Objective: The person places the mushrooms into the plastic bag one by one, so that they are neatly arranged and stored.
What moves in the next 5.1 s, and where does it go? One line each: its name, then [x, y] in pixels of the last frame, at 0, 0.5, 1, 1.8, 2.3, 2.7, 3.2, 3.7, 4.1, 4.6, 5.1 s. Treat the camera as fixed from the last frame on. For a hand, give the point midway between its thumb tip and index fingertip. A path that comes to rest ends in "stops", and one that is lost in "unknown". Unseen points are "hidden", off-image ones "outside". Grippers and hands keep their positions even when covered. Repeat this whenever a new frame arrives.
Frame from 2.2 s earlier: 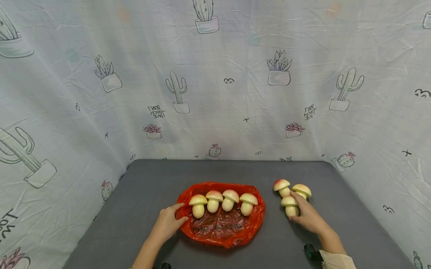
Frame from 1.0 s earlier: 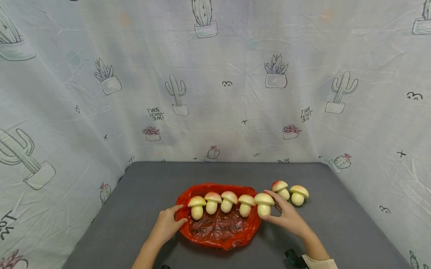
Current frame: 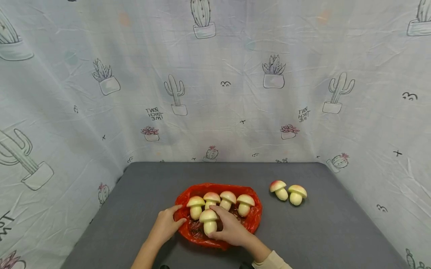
cream toy mushroom: [209, 221] [204, 225] stops
toy mushroom with yellowish cap: [297, 195] [297, 195] [297, 195] [297, 195] [297, 195] [297, 195] [297, 195] [299, 195] [300, 195] [297, 193] [275, 195]
right hand: [206, 221] [201, 226] [201, 226] [219, 210] [258, 196] [285, 191] [297, 192] [298, 195] [299, 195] [297, 193] [274, 195]

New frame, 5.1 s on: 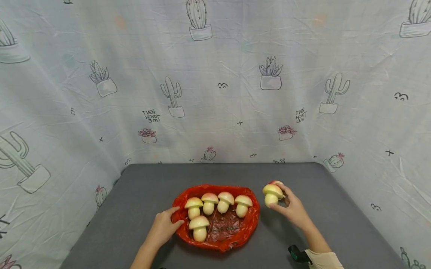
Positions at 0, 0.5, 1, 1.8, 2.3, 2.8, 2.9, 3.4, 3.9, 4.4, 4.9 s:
toy mushroom with yellowish cap: [272, 195] [234, 211] [219, 221] [216, 224] stops
right hand: [272, 195] [233, 209] [216, 218] [212, 223] [217, 217] [246, 196] [254, 192] [275, 186] stops

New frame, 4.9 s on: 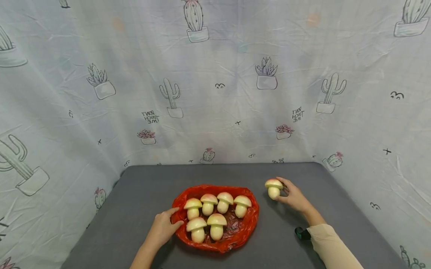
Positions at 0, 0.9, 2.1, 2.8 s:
toy mushroom with red-tinged cap: [273, 188] [245, 206] [231, 220] [231, 221]
right hand: [274, 189] [245, 206] [230, 221] [230, 220]

